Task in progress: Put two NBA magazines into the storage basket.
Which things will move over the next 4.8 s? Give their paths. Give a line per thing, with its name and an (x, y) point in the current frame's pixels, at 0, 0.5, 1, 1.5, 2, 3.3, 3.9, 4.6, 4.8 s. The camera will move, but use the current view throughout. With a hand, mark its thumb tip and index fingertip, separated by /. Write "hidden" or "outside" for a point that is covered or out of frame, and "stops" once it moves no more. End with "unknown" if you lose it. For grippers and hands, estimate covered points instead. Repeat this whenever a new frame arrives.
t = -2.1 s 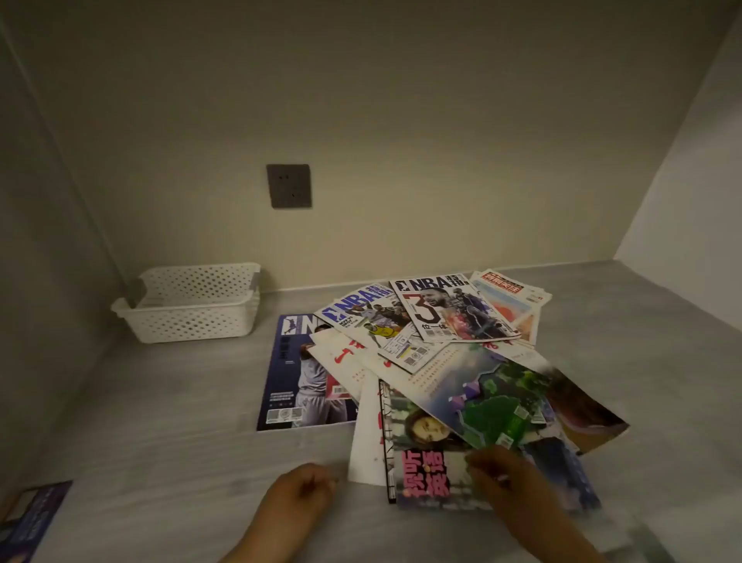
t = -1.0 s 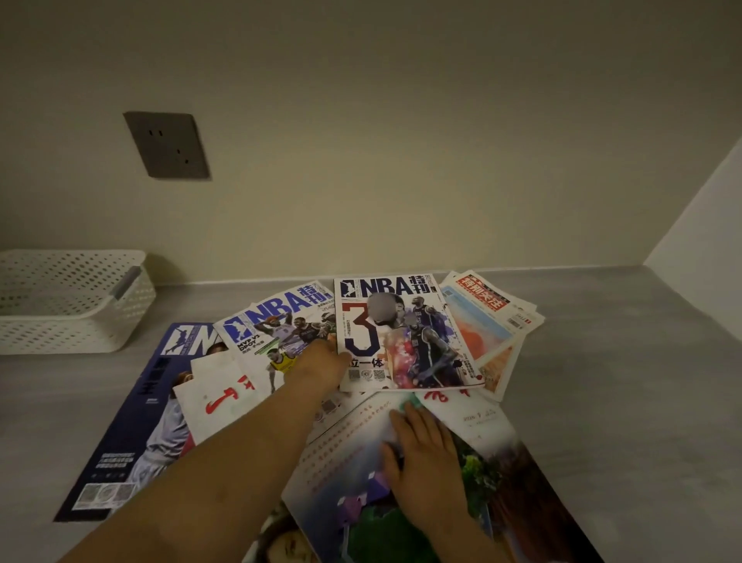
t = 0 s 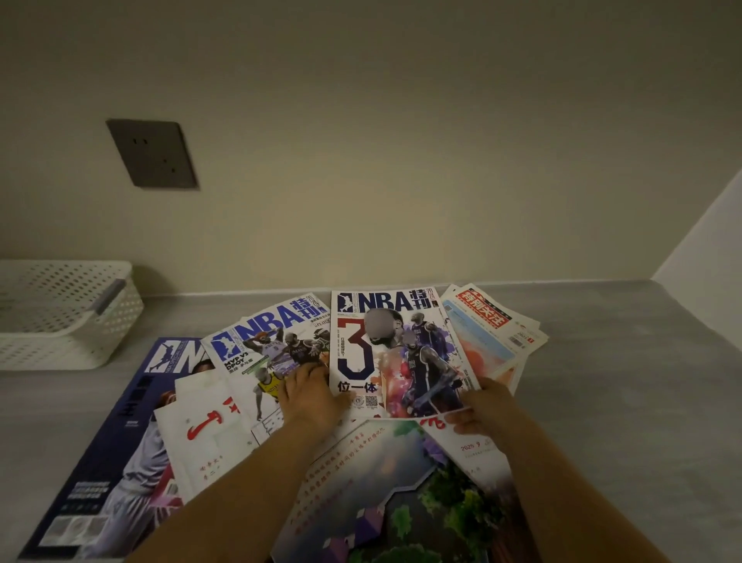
white NBA magazine with a large 3: (397, 352) (357, 363) (176, 323) outside outside (18, 232) stops
white NBA playoffs magazine with four players: (278, 354) (278, 354) (278, 354) (278, 354) (278, 354) (278, 354) (278, 354) (311, 369) (311, 365)
left hand: (352, 385)/(329, 362) (290, 369)/(287, 346) (68, 339)/(75, 306) outside outside outside (232, 448)/(237, 411) (256, 371)/(252, 364) (258, 361)/(244, 345)
right hand: (457, 394)/(453, 385) (439, 397)/(432, 391) (250, 371)/(248, 343) (27, 262)/outside (50, 234)/(40, 224) (190, 329)/(200, 313) (331, 451)/(355, 409) (320, 457)/(334, 410) (319, 458)/(332, 411)

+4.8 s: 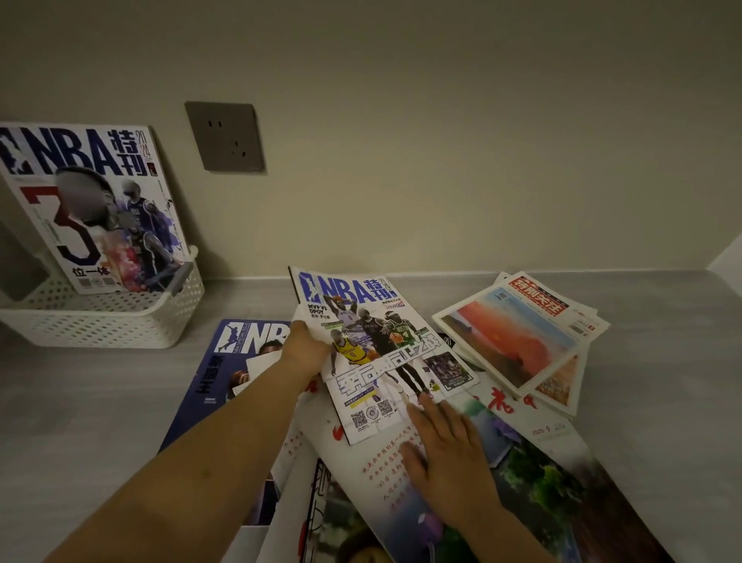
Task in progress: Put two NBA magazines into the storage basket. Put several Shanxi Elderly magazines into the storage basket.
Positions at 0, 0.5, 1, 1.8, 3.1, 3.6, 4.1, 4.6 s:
white NBA playoffs magazine with four players: (377, 348) (297, 294) (57, 159) (102, 215) (123, 220) (106, 224) stops
Shanxi Elderly magazine with green pond cover: (452, 488) (452, 488) (452, 488) (452, 488) (452, 488) (452, 488) (445, 476) (414, 458)
left hand: (328, 343)/(311, 327) (223, 294)/(215, 268) outside (22, 218)/(27, 207) (51, 234)/(48, 215) (86, 306)/(82, 273) (329, 426)/(306, 393) (322, 415)/(309, 378)
right hand: (398, 437)/(405, 393) (366, 328)/(365, 323) (157, 222)/(159, 219) (168, 249)/(171, 248) (187, 233)/(196, 225) (313, 318)/(326, 300) (446, 428)/(471, 398) (454, 381)/(447, 378)

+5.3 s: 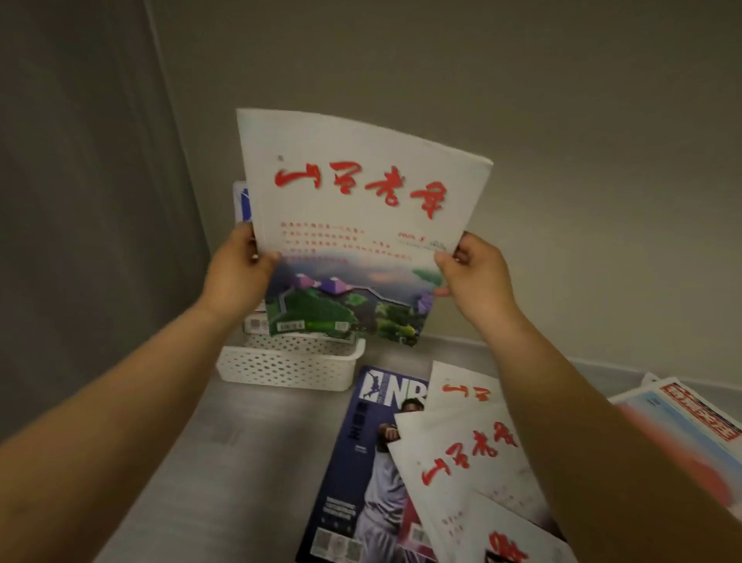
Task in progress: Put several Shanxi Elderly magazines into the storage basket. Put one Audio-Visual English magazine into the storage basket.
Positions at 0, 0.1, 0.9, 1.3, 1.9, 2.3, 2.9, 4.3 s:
Shanxi Elderly magazine with green pond cover: (354, 232) (324, 229) (300, 269) (308, 268) (300, 266) (306, 273) stops
left hand: (273, 248)/(267, 228) (249, 236)/(245, 219) (247, 273)/(245, 265) (249, 271)/(242, 254) (247, 271)/(246, 257) (275, 304)/(277, 286) (438, 495)/(432, 469) outside/(454, 542)
right hand: (436, 254)/(430, 243) (401, 247)/(398, 240) (357, 274)/(356, 271) (357, 289)/(362, 277) (350, 288)/(356, 263) (384, 320)/(382, 312) (551, 508)/(545, 482) (611, 526)/outside

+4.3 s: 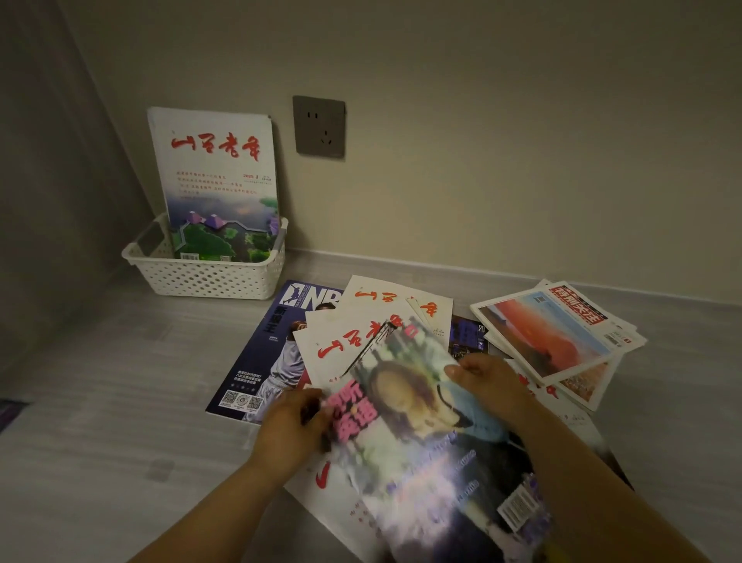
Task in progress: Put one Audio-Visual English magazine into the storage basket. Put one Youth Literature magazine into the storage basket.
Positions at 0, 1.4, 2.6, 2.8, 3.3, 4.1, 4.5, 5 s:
Audio-Visual English magazine with pink title: (441, 447) (187, 152) (220, 193) (220, 192) (235, 191) stops
Youth Literature magazine with black border: (341, 407) (341, 407) (341, 407) (341, 407) (341, 407) (341, 407) (341, 407) (396, 445)
white perforated storage basket: (209, 267) (209, 267) (209, 267) (209, 267) (217, 268) (225, 259) (217, 257) (217, 257)
left hand: (329, 401)/(327, 388) (135, 154)/(146, 146) (174, 195)/(175, 179) (169, 206)/(156, 190) (149, 247)/(155, 236) (168, 230)/(161, 217) (287, 367)/(295, 345) (328, 442)/(321, 397)
right hand: (442, 365)/(461, 386) (239, 151)/(222, 152) (256, 201)/(283, 175) (260, 213)/(280, 195) (275, 261)/(285, 258) (278, 247)/(295, 245) (361, 328)/(368, 322) (406, 406)/(436, 370)

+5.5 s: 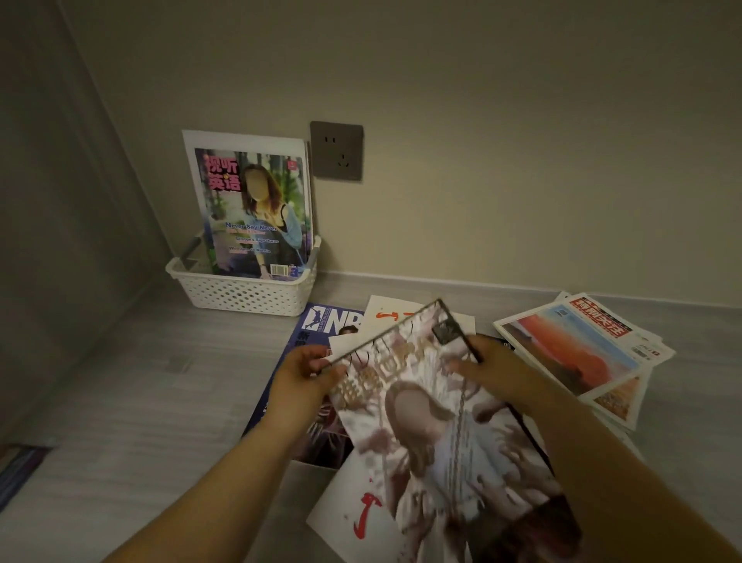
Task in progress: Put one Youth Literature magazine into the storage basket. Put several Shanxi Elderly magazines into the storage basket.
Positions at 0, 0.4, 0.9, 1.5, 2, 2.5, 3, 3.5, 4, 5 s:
Youth Literature magazine with black border: (435, 435) (328, 270) (230, 179) (243, 219) (246, 219) (249, 220) (245, 221) stops
Shanxi Elderly magazine with autumn forest cover: (365, 517) (365, 517) (365, 517) (365, 517) (365, 517) (365, 517) (365, 517) (365, 517) (446, 528) (271, 235)
left hand: (342, 367)/(332, 354) (279, 277)/(282, 263) (188, 172)/(193, 164) (212, 212)/(199, 199) (210, 219)/(218, 211) (212, 218)/(218, 209) (209, 222)/(202, 209) (246, 369)/(258, 367) (372, 480)/(367, 448) (200, 247)/(210, 234)
right hand: (441, 357)/(440, 356) (366, 224)/(358, 225) (282, 181)/(283, 178) (289, 217)/(289, 202) (294, 244)/(287, 223) (284, 239)/(291, 223) (289, 243)/(286, 222) (436, 340)/(453, 329) (424, 434)/(455, 394) (330, 212)/(318, 199)

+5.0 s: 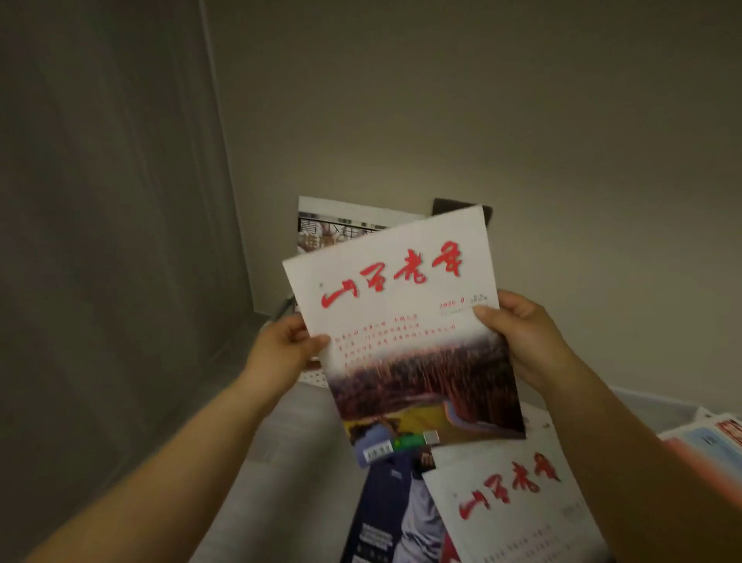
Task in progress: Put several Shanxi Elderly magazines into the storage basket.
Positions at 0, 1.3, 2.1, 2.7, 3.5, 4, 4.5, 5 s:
Shanxi Elderly magazine with autumn forest cover: (412, 337) (351, 281) (369, 292) (369, 292) (369, 292) (369, 292) hidden hidden
Shanxi Elderly magazine with autumn forest cover: (516, 505) hidden outside outside (369, 244) (344, 286) (351, 283) (364, 287)
left hand: (323, 337)/(335, 323) (301, 292)/(305, 277) outside/(470, 520) (510, 562)/(501, 521) (295, 242)/(305, 221) (297, 280)/(302, 267) (304, 301)/(302, 276) (419, 543)/(452, 507)
right hand: (472, 311)/(463, 297) (396, 313)/(406, 283) outside/(648, 547) outside/(655, 551) (441, 294)/(439, 292) (405, 313)/(400, 311) (399, 324)/(413, 299) (617, 505)/(609, 513)

